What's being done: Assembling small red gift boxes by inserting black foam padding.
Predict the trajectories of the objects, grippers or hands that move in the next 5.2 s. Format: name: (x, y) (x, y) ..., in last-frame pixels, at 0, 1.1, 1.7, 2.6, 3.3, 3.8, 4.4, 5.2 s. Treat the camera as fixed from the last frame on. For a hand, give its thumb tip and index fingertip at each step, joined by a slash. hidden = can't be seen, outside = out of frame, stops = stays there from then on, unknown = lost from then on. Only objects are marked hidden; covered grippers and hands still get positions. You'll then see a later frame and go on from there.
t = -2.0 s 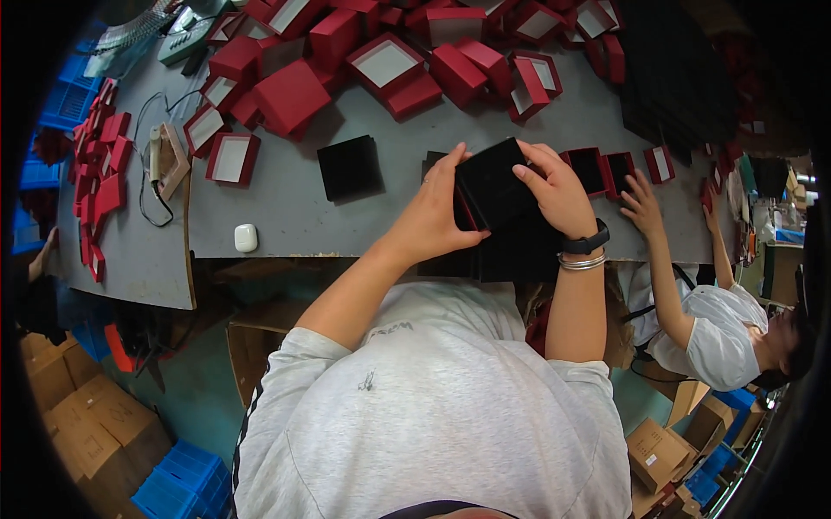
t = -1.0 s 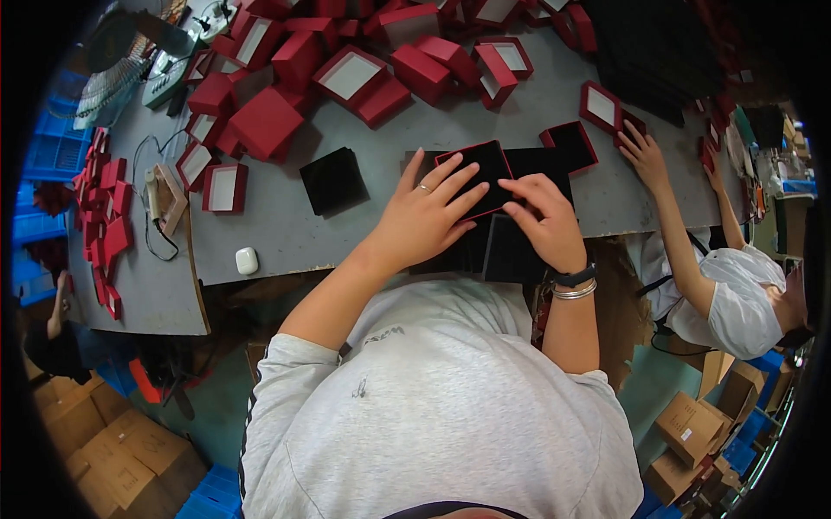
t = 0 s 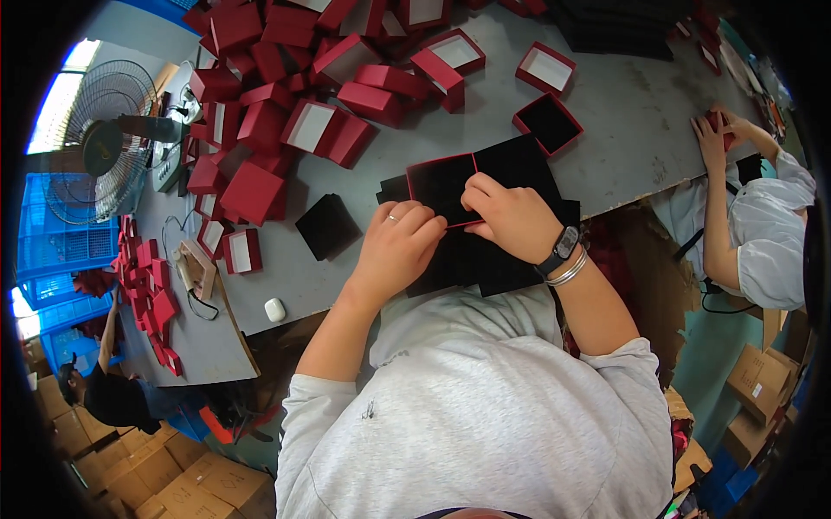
red gift box: (444, 191) (560, 105) (582, 128) stops
black foam pad: (444, 189) (562, 101) (583, 126) stops
red gift box: (310, 126) (373, 156) (482, 234) (485, 237) (492, 231) (495, 231) (495, 225) (605, 104)
black foam pad: hidden (549, 184) (490, 239) (478, 245) (489, 234) (490, 234) (489, 227) hidden
left hand: (440, 235)/(440, 225) (377, 200)/(369, 192) (483, 273)/(434, 191) (482, 273)/(470, 203) (482, 269)/(474, 209) (484, 268)/(468, 203) (445, 265)/(425, 213) (354, 255)/(319, 233)
right hand: (476, 230)/(473, 206) (571, 126)/(567, 106) (479, 182)/(479, 156) (502, 197)/(501, 180) (509, 273)/(510, 238) (506, 272)/(498, 251) (512, 263)/(490, 254) (553, 284)/(552, 277)

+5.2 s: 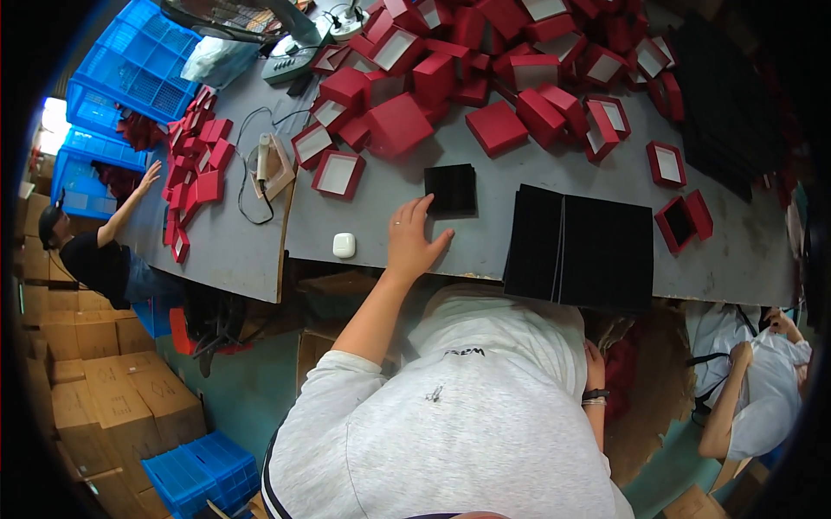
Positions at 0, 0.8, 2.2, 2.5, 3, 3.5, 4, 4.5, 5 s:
smartphone: hidden hidden hidden (603, 400) (487, 270) (301, 255) (311, 225) stops
stack of black foam pads: (451, 189) (451, 189) (451, 189) (451, 189) (451, 189) (451, 189) (451, 189) (449, 160) (642, 255)
left hand: (448, 234)/(430, 197) (434, 226)/(419, 194) (437, 227)/(422, 201) (419, 241)/(409, 221) (476, 276)/(482, 254) (295, 248)/(290, 245) (303, 213)/(283, 215) (416, 307)/(415, 294) (356, 234)/(338, 221)
right hand: (583, 347)/(582, 341) (587, 343)/(589, 335) (593, 354)/(590, 344) (609, 414)/(612, 405) (512, 359)/(498, 338) (566, 247)/(562, 204) (480, 228)/(461, 179) (455, 193)/(439, 124) (624, 265)/(665, 213)

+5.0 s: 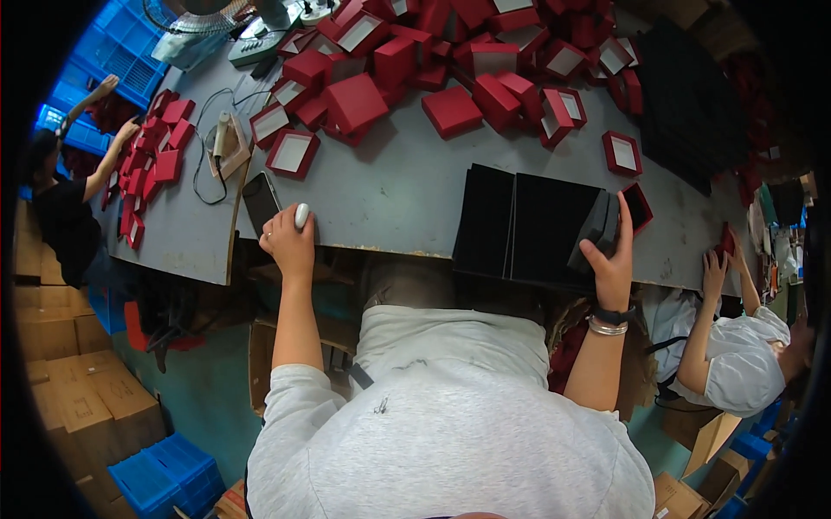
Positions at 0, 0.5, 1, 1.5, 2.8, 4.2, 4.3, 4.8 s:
white earbud case: (301, 215) (268, 190) stops
stack of black foam pads: (596, 231) (583, 228) (573, 225) (575, 228) (468, 211) (552, 231) (548, 243) (538, 246)
red gift box: (355, 104) (355, 104) (355, 104) (412, 136) (448, 213) (508, 262) (498, 263) (492, 262)
left hand: (306, 217)/(289, 204) (297, 197)/(267, 181) (414, 131)/(373, 101) (411, 163)/(404, 133) (488, 245)/(438, 200) (493, 292)/(490, 255) (484, 268)/(477, 219) (466, 244)/(465, 219)
right hand: (579, 241)/(620, 192) (560, 241)/(607, 191) (568, 236)/(591, 191) (565, 240)/(593, 195) (450, 227)/(490, 178) (518, 250)/(533, 212) (518, 253)/(539, 214) (522, 268)/(539, 223)

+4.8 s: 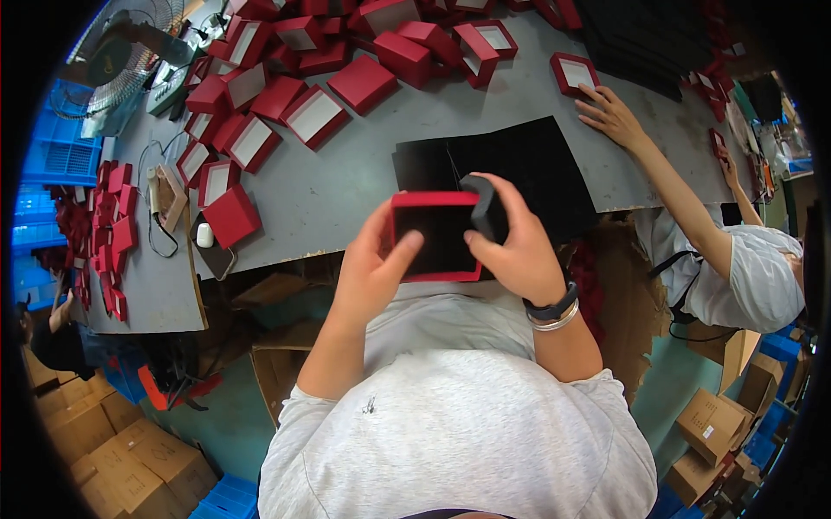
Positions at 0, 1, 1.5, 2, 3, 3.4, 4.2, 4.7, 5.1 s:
stack of black foam pads: (484, 204) (584, 197) (621, 196) (461, 252) (430, 261) (411, 269) (658, 137) (634, 87) (634, 87)
red gift box: (436, 236) (629, 183) (603, 166) (603, 166) hidden hidden hidden hidden hidden
red gift box: (231, 217) (232, 210) (309, 195) (424, 253) (427, 275) (411, 271) (639, 134) (633, 90) (633, 90)
red gift box: (575, 74) (575, 74) (575, 74) (575, 74) (575, 74) (575, 74) (575, 74) (590, 79) (536, 90)
left hand: (400, 225)/(395, 195) (255, 218)/(203, 216) (328, 226)/(261, 184) (448, 320)/(368, 238) (381, 321)/(383, 223) (369, 336)/(365, 212) (458, 246)/(433, 167) (471, 203)/(444, 144) (476, 198)/(452, 161)
right hand: (471, 234)/(478, 177) (641, 194)/(641, 191) (609, 205)/(626, 168) (425, 345)/(455, 190) (421, 375)/(398, 305) (444, 343)/(436, 309) (601, 179)/(607, 167) (588, 105)/(589, 84) (533, 144)/(524, 125)

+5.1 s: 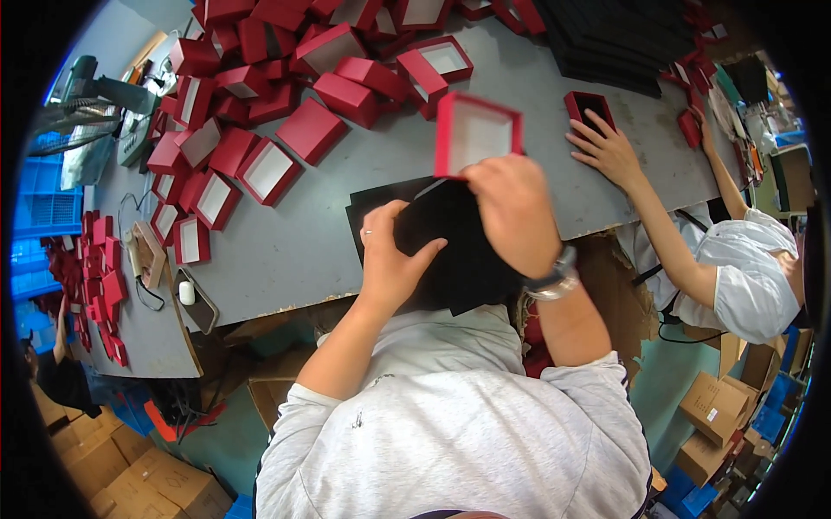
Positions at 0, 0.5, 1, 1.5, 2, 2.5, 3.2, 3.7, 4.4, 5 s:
red gift box: (479, 138) (463, 171) (450, 211) (437, 217) (442, 214) (442, 216) (580, 137) (547, 111) (547, 111) hidden
black foam pad: hidden (395, 235) (464, 267) (453, 202) (441, 211) (443, 215) (584, 132) (548, 108) (548, 108) hidden
black foam pad: (422, 218) (335, 201) (392, 240) (359, 229) (359, 229) (359, 229) (385, 228) (338, 242) (416, 255) (414, 254)
red gift box: (422, 83) (422, 83) (422, 83) (422, 83) (422, 83) (422, 83) (422, 83) (416, 75) (422, 269) (414, 255)
left hand: (435, 244)/(405, 210) (308, 222)/(302, 210) (357, 254)/(357, 217) (411, 252)/(353, 183) (448, 254)/(417, 186) (448, 259)/(424, 233) (398, 267)/(362, 194) (374, 276)/(299, 215) (440, 287)/(395, 215) (422, 290)/(399, 234)
right hand: (486, 188)/(474, 170) (476, 221)/(452, 206) (464, 278)/(471, 182) (458, 189)/(473, 148) (454, 227)/(455, 195) (469, 259)/(458, 245) (580, 145)/(583, 123) (436, 77)/(446, 57) (446, 260)/(446, 221) (441, 265)/(436, 239)

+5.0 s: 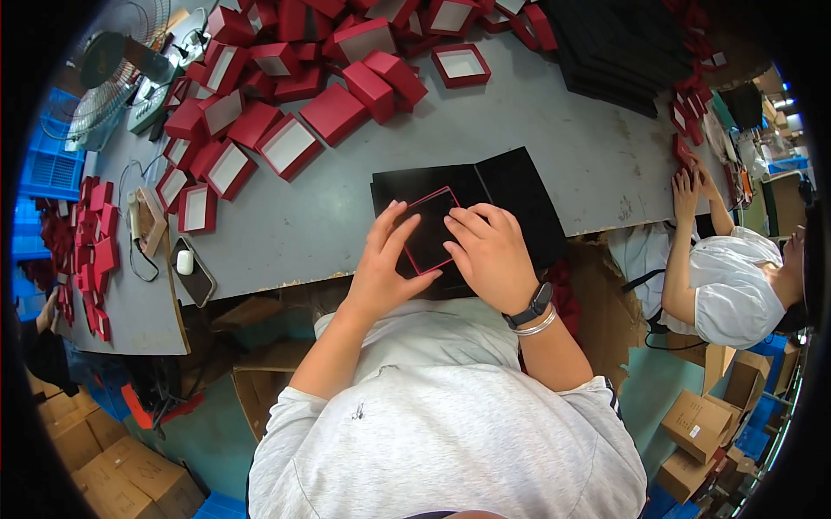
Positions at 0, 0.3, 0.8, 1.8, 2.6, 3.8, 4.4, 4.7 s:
black foam pad: (430, 231) (436, 233) (440, 229) (584, 137) (584, 137) (584, 137) hidden hidden
red gift box: (430, 231) (435, 233) (440, 229) (581, 138) (581, 138) (581, 138) (581, 138) hidden
red gift box: (290, 147) (290, 147) (290, 147) (328, 163) (415, 218) (407, 254) (407, 254) (392, 216)
red gift box: (461, 65) (461, 65) (461, 65) (461, 65) (476, 167) (492, 241) (458, 216) (464, 207)
left hand: (430, 271)/(416, 213) (434, 276)/(428, 224) (433, 269)/(421, 220) (344, 205)/(339, 198) (412, 259)/(407, 252) (380, 215)/(369, 189) (373, 217)/(345, 184) (389, 228)/(370, 189)
right hand: (453, 245)/(451, 219) (449, 243)/(448, 214) (460, 263)/(466, 241) (504, 90)/(491, 67) (498, 213)/(478, 203) (460, 227)/(439, 170) (458, 257)/(442, 203) (465, 250)/(447, 204)

